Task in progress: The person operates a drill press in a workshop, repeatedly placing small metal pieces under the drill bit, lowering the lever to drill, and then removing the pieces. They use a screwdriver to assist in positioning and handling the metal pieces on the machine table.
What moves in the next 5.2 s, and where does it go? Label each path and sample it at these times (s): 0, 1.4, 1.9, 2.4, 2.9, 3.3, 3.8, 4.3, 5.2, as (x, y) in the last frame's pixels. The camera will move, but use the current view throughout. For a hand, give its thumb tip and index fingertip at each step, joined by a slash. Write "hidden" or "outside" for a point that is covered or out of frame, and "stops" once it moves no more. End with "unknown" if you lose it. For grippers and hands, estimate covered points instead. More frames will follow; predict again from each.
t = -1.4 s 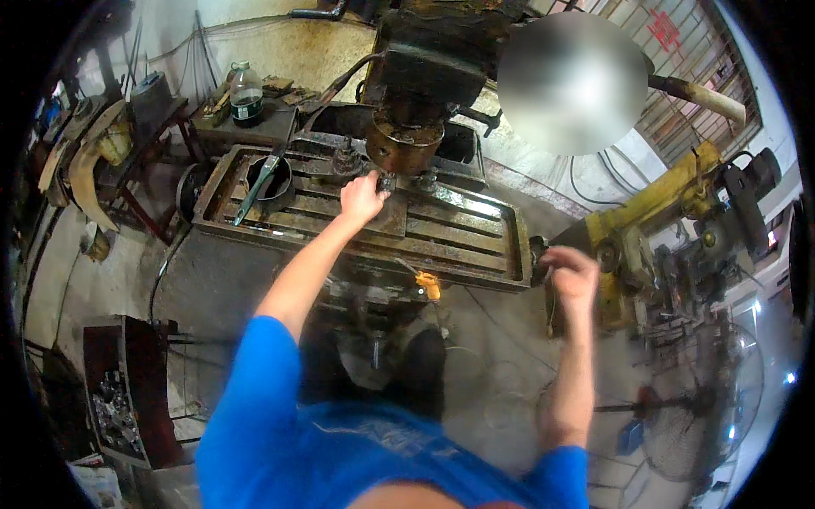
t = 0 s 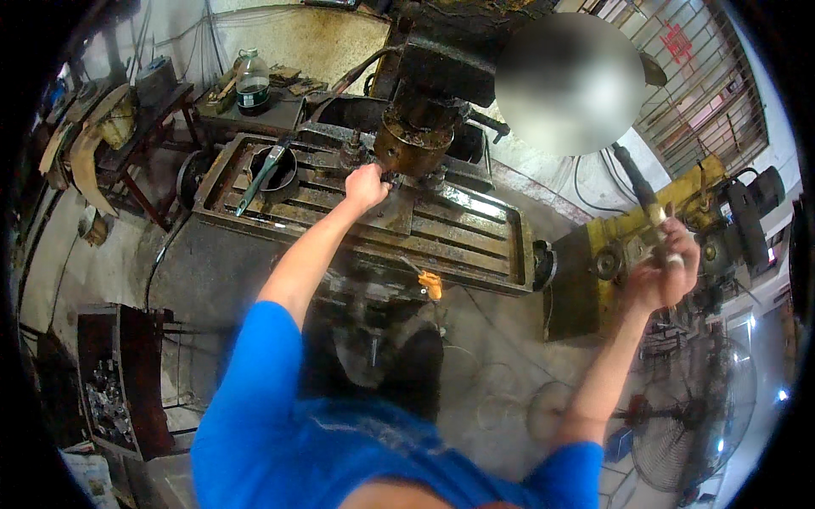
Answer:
drill press feed lever with pale grip: (644, 193) (620, 208) (608, 211) (596, 210) (616, 207) (627, 192) (658, 174) (697, 138) (697, 138)
orange-handled screwdriver-like tool: (429, 282) (429, 282) (429, 282) (429, 282) (429, 282) (429, 282) (429, 282) (429, 282) (435, 306)
small metal piece: (388, 178) (367, 184) (283, 223) (225, 227) (93, 337) hidden hidden hidden hidden
small metal piece: hidden hidden hidden hidden hidden hidden hidden (82, 297) (257, 322)
left hand: (388, 187)/(376, 180) (369, 196)/(369, 177) (298, 232)/(303, 213) (241, 231)/(243, 214) (101, 341)/(93, 330) (118, 351)/(115, 348) (122, 341)/(122, 344) (70, 300)/(76, 290) (244, 309)/(253, 311)
right hand: (678, 254)/(671, 248) (630, 278)/(635, 270) (609, 285)/(616, 276) (594, 281)/(598, 273) (629, 272)/(648, 244) (641, 269)/(666, 237) (702, 238)/(711, 215) (701, 234)/(711, 219) (453, 340)/(433, 320)

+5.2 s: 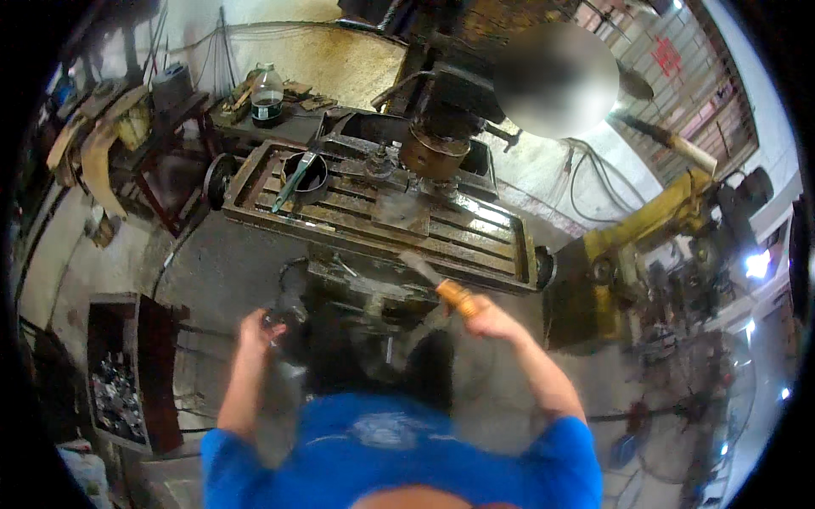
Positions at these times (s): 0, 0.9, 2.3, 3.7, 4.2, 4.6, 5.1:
drill press feed lever with pale grip: (660, 134) (660, 134) (660, 134) (618, 183) stops
orange-handled screwdriver-like tool: (452, 294) (443, 258) (439, 278) stops
small metal piece: (273, 322) (290, 321) (392, 198) (404, 186) stops
left hand: (260, 309)/(268, 311) (280, 305)/(286, 312) (382, 199)/(388, 187) (404, 195)/(394, 185) stops
right hand: (467, 327)/(448, 310) (454, 289)/(461, 290) (447, 293)/(445, 286) (649, 251)/(647, 244) (638, 243)/(649, 243) (645, 236)/(655, 236) (643, 241)/(651, 243)

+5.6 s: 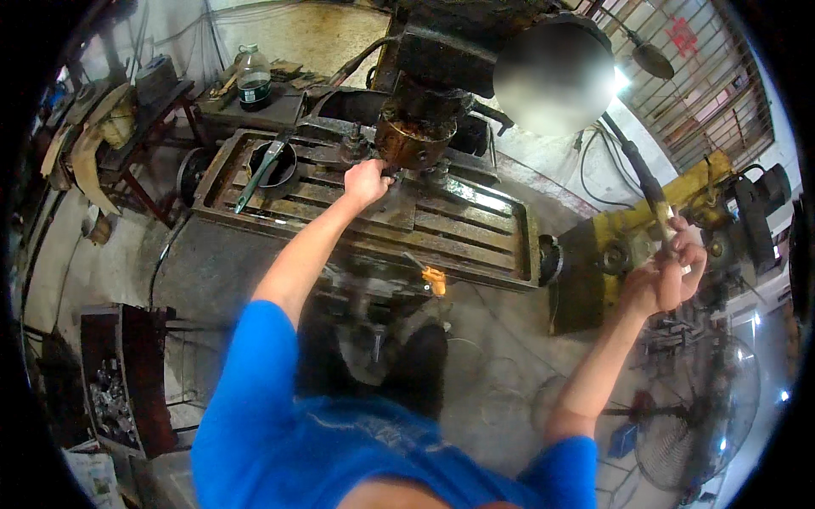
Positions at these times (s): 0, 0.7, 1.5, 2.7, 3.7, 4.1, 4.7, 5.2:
drill press feed lever with pale grip: (651, 187) (648, 189) (638, 198) (628, 174) (623, 183) (625, 182) (617, 192) (605, 195)
green-handled brush: (264, 169) (264, 169) (264, 169) (248, 179) (215, 202) (342, 180) (358, 187) (258, 161)
left hand: (390, 181)/(384, 170) (390, 181)/(386, 169) (394, 181)/(384, 169) (235, 194)/(240, 178) (196, 219)/(201, 218) (324, 188)/(329, 188) (341, 191)/(345, 189) (252, 185)/(246, 168)
right hand: (670, 254)/(680, 259) (664, 262)/(678, 263) (646, 263)/(655, 274) (645, 264)/(658, 259) (638, 271)/(650, 267) (637, 270)/(651, 268) (626, 273)/(634, 275) (616, 268)/(616, 280)

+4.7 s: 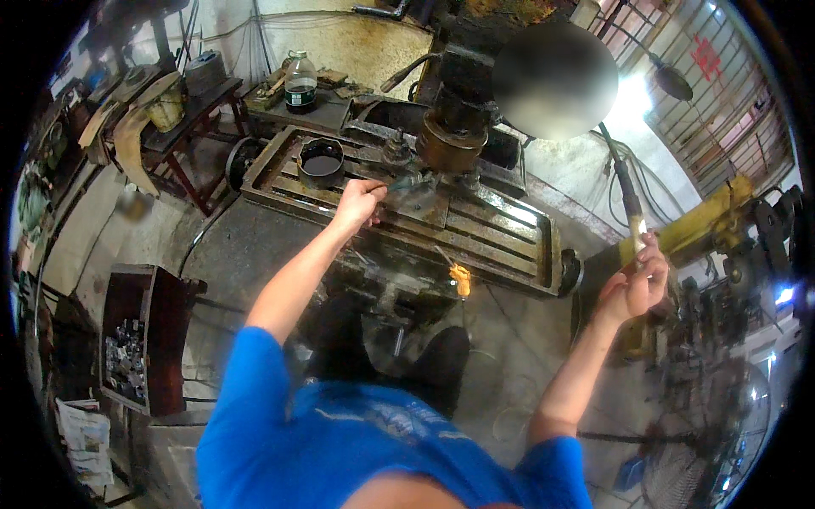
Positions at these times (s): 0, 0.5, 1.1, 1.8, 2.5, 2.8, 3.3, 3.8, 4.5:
drill press feed lever with pale grip: (632, 202) (620, 206) (633, 202) (665, 194) (705, 152) (703, 124) (701, 117) stops
orange-handled screwdriver-like tool: (460, 277) (460, 277) (460, 277) (460, 277) (460, 277) (460, 277) (460, 277) (492, 263) (429, 257)
green-handled brush: (399, 186) (310, 153) (309, 164) stops
small metal piece: hidden hidden hidden hidden (132, 309) (119, 263) (247, 222) (254, 251) (289, 257)
left hand: (384, 188)/(387, 187) (302, 173)/(298, 158) (260, 200)/(248, 176) (143, 313)/(143, 312) (132, 307)/(132, 303) (114, 270)/(119, 259) (233, 215)/(242, 211) (254, 250)/(253, 242) (296, 257)/(292, 254)
right hand: (635, 271)/(642, 273) (628, 269)/(627, 280) (645, 269)/(648, 264) (694, 251)/(700, 237) (754, 185)/(746, 164) (752, 152)/(756, 126) (461, 293)/(457, 290) (488, 302)/(475, 272) (445, 289)/(450, 289)

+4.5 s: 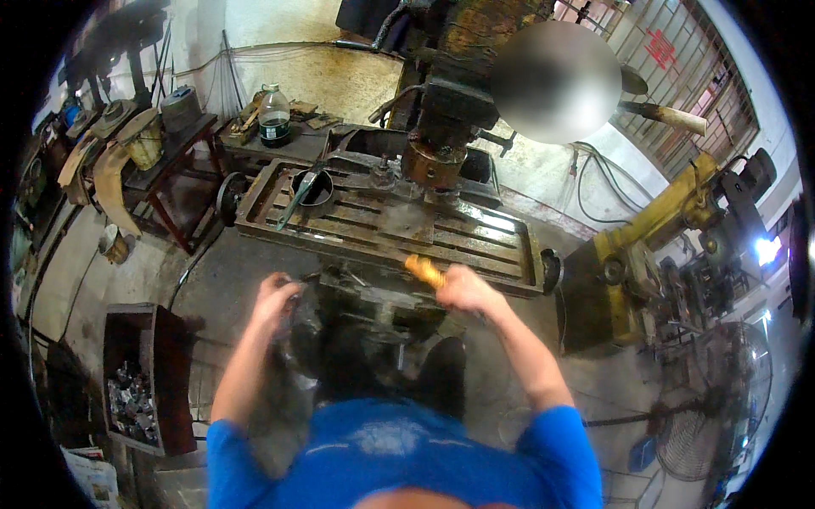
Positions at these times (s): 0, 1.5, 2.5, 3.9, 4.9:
drill press feed lever with pale grip: (652, 112) (652, 112) (611, 192) (599, 184) (609, 190)
orange-handled screwdriver-like tool: (424, 271) (454, 288) stops
small metal piece: (290, 285) (415, 198) (413, 198) (125, 371) hidden
left hand: (298, 284)/(293, 282) (412, 208)/(407, 193) (416, 207)/(406, 198) (134, 378)/(122, 377) (151, 408)/(148, 396)
right hand: (442, 298)/(447, 298) (633, 201)/(638, 178) (626, 251)/(633, 248) (617, 240)/(619, 234) (634, 242)/(635, 234)

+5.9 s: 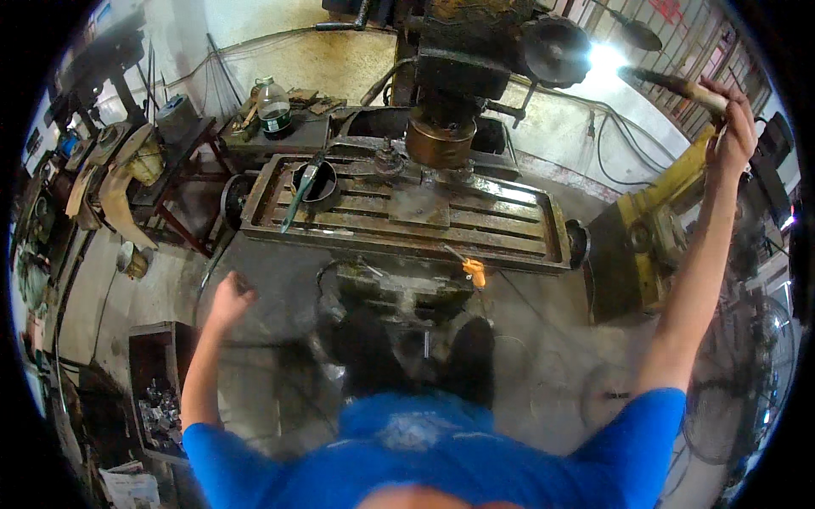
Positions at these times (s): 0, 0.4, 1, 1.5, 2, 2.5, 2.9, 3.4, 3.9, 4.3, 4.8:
drill press feed lever with pale grip: (678, 85) (673, 75) (673, 75) (673, 75) (673, 75) (673, 75) (673, 75) (673, 75) (673, 75) (673, 75) (638, 144)
orange-handled screwdriver-like tool: (472, 268) (472, 268) (411, 318) (353, 338) (448, 225) (446, 298) (463, 230) (481, 254) (471, 271) stops
small metal piece: (243, 286) (238, 307) hidden hidden (278, 319) (362, 265) (396, 201) (419, 188) (425, 184) (420, 179) (419, 179)
left hand: (251, 292)/(244, 283) (228, 302)/(232, 300) (272, 279)/(283, 275) (277, 295)/(291, 292) (280, 318)/(279, 310) (363, 265)/(358, 252) (402, 212)/(393, 189) (422, 200)/(412, 183) (420, 195)/(421, 185) (415, 189)/(407, 180) (422, 189)/(409, 183)
right hand: (735, 106)/(722, 89) (493, 295)/(491, 285) (435, 348)/(425, 332) (378, 366)/(379, 354) (460, 252)/(466, 249) (471, 324)/(475, 317) (474, 257)/(480, 257) (486, 270)/(473, 256) (502, 286)/(500, 273) (696, 140)/(697, 105) (698, 216)/(688, 185)

